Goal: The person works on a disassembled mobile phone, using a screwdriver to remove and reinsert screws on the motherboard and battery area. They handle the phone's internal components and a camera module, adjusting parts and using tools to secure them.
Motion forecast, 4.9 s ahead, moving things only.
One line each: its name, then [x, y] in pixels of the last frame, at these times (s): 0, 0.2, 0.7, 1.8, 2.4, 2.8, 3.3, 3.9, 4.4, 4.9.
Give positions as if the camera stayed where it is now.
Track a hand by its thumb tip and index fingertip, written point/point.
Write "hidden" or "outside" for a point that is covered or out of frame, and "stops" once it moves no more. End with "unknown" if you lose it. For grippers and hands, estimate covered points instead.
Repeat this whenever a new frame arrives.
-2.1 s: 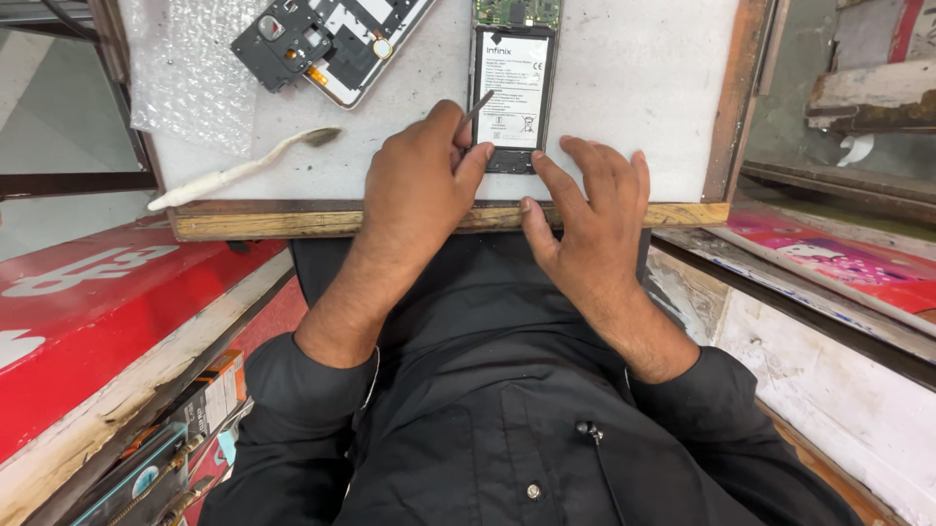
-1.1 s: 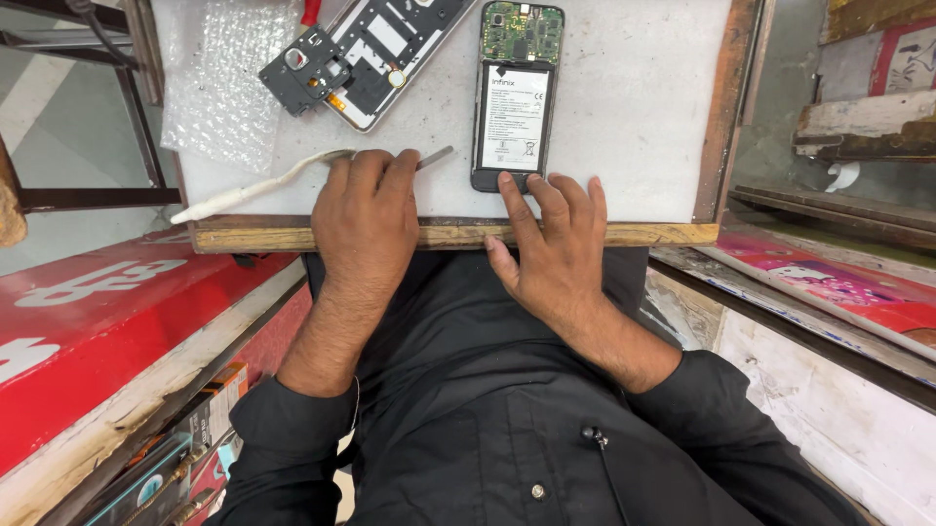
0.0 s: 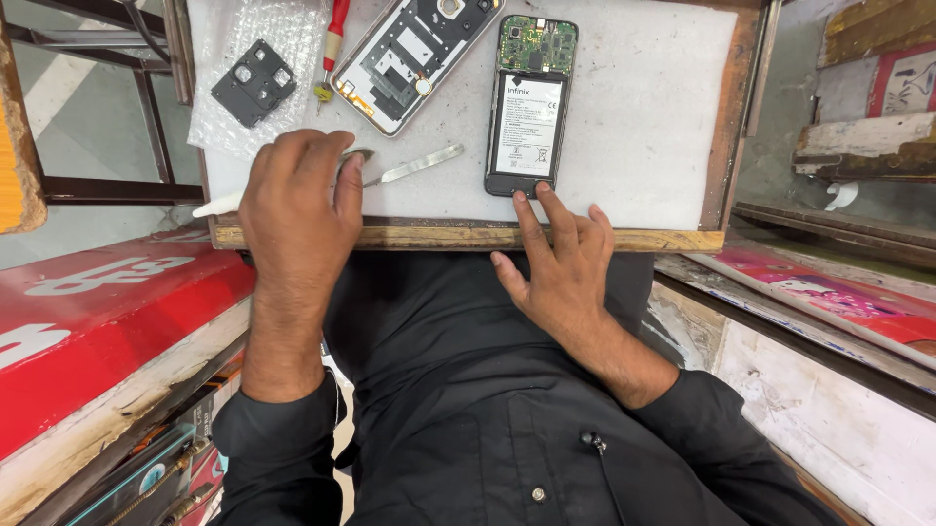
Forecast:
red precision screwdriver: [335, 35] [335, 35] [329, 61] [560, 196] [550, 183] [547, 185] [553, 217] [351, 77] [365, 80] [430, 139]
left hand: [354, 164]/[342, 138] [326, 90]/[311, 54] [323, 113]/[304, 80] [499, 215]/[502, 196] outside [380, 32]/[375, 20] [525, 241]/[525, 211] [382, 85]/[265, 27] [393, 92]/[302, 33] [458, 160]/[382, 94]
right hand: [497, 258]/[519, 199] [500, 252]/[521, 198] [505, 241]/[518, 196] [570, 193]/[579, 168] [553, 179]/[563, 147] [552, 179]/[556, 148] [546, 217]/[555, 186] [519, 209]/[521, 165] [518, 215]/[513, 193] [519, 211]/[511, 192]

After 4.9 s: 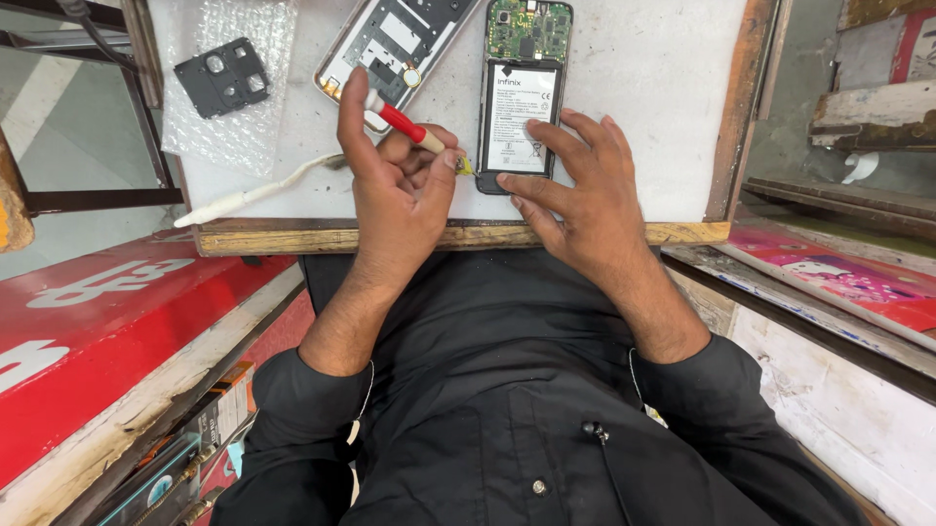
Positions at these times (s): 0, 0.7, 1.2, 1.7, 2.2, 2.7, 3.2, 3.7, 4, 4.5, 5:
red precision screwdriver: [415, 133] [420, 132] [479, 167] [494, 175] hidden hidden hidden hidden hidden hidden [375, 33]
left hand: [448, 153]/[362, 86] [452, 152]/[375, 87] [477, 177]/[490, 149] [491, 187]/[513, 152] [478, 185]/[517, 141] [485, 181]/[525, 146] [487, 185]/[527, 146] [485, 187]/[526, 151] [502, 189]/[538, 153] [504, 178]/[554, 151] [408, 26]/outside
right hand: [516, 204]/[507, 185] [514, 205]/[507, 185] [515, 206]/[510, 185] [514, 207]/[510, 188] [514, 206]/[510, 185] [529, 192]/[529, 167] [540, 184]/[531, 155] [537, 184]/[529, 156] [543, 181]/[534, 150] [543, 181]/[534, 144] [552, 169]/[544, 140]

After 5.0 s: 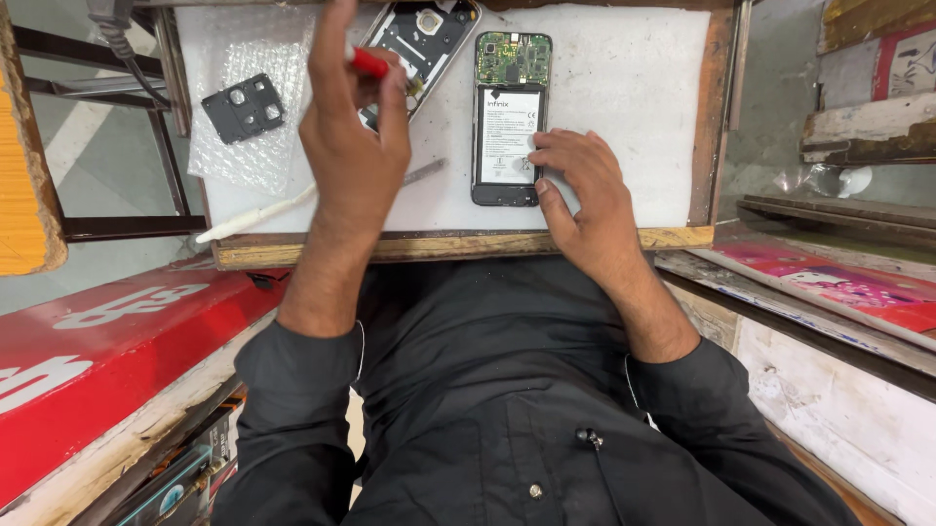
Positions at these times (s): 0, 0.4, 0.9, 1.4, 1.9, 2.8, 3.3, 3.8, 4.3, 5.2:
red precision screwdriver: [376, 67] [367, 52] [466, 143] [497, 180] [505, 195] [502, 189] hidden hidden hidden hidden
left hand: [405, 61]/[352, 3] [394, 35]/outside [498, 146]/[439, 81] [529, 189]/[478, 125] [542, 208]/[504, 163] [528, 194]/[504, 152] [532, 201]/[555, 168] [538, 197]/[572, 155] [539, 182]/[576, 152] [538, 194]/[574, 157]
right hand: [542, 185]/[534, 158] [545, 186]/[538, 158] [520, 206]/[528, 176] [520, 208]/[532, 196] [524, 207]/[542, 202] [530, 196]/[528, 156] [534, 203]/[530, 156] [534, 191]/[532, 154] [545, 193]/[536, 154] [554, 194]/[540, 153]

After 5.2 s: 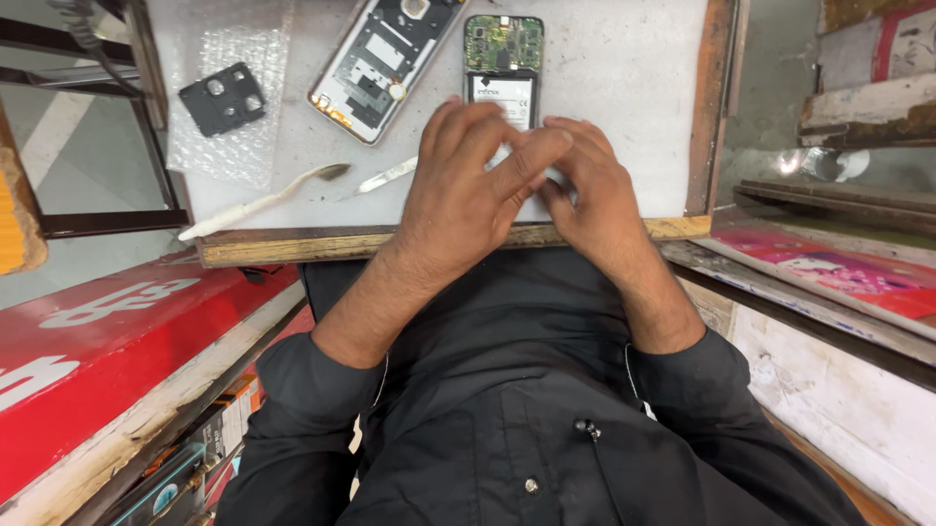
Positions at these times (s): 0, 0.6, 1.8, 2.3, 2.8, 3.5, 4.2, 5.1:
red precision screwdriver: hidden hidden [322, 51] [452, 145] [466, 151] [517, 174] [467, 193] hidden
left hand: [529, 184]/[565, 147] [528, 190]/[568, 154] [346, 39]/outside [477, 159]/[420, 94] [490, 166]/[438, 99] [522, 187]/[507, 158] [490, 195]/[461, 154] [513, 209]/[546, 179]
right hand: [546, 183]/[532, 142] [537, 182]/[527, 147] [552, 164]/[541, 141] [519, 196]/[524, 162] [520, 194]/[532, 181] [521, 192]/[528, 167] [546, 169]/[537, 134] [523, 194]/[518, 140]

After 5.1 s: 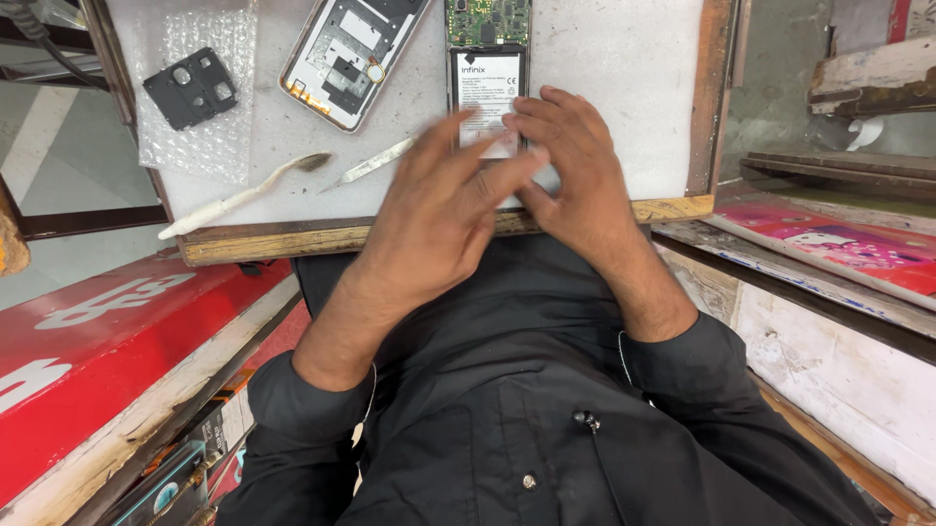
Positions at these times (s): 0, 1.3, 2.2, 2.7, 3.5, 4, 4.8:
red precision screwdriver: hidden hidden hidden [408, 144] [265, 24] [338, 106] [449, 150]
left hand: [504, 194]/[536, 163] [495, 177]/[531, 143] [478, 188]/[521, 153] [428, 154]/[391, 91] outside [360, 108]/[268, 47] [469, 164]/[416, 98]
right hand: [517, 177]/[508, 121] [546, 156]/[521, 118] [432, 267]/[422, 248] [487, 197]/[474, 170] [772, 114]/[769, 96] [564, 150]/[555, 135] [514, 182]/[517, 166]

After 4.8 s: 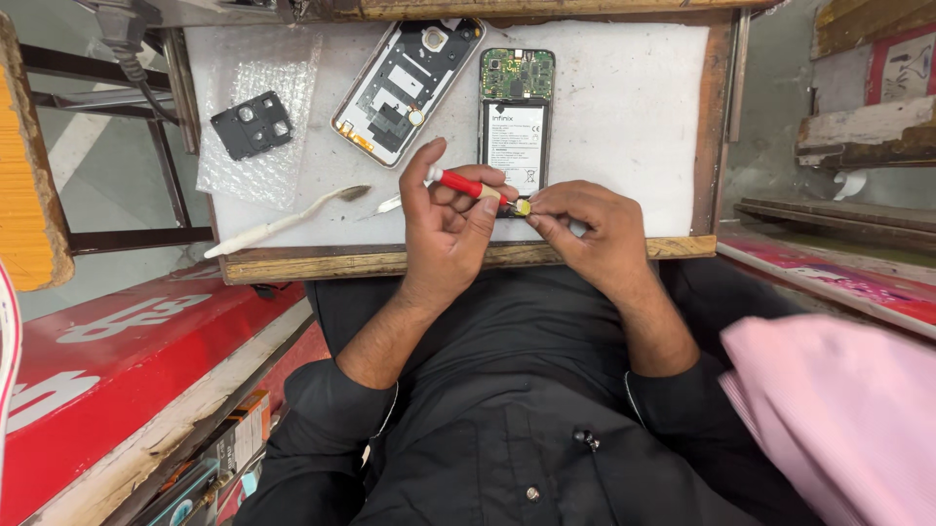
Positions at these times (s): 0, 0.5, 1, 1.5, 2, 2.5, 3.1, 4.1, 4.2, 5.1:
red precision screwdriver: [472, 188] [520, 211] [449, 210] [450, 212] hidden hidden hidden hidden hidden [493, 215]
left hand: [490, 202]/[445, 141] [523, 225]/[513, 200] [470, 209]/[437, 187] [471, 213]/[445, 187] [473, 230]/[503, 197] [483, 216]/[494, 176] [483, 219]/[519, 187] [479, 233]/[524, 203] [494, 225]/[513, 196] [496, 232]/[528, 212]
right hand: [530, 219]/[533, 205] [537, 216]/[534, 203] [549, 195]/[549, 167] [563, 190]/[549, 170] [549, 189]/[533, 172] [548, 193]/[532, 169] [551, 190]/[536, 166] stops

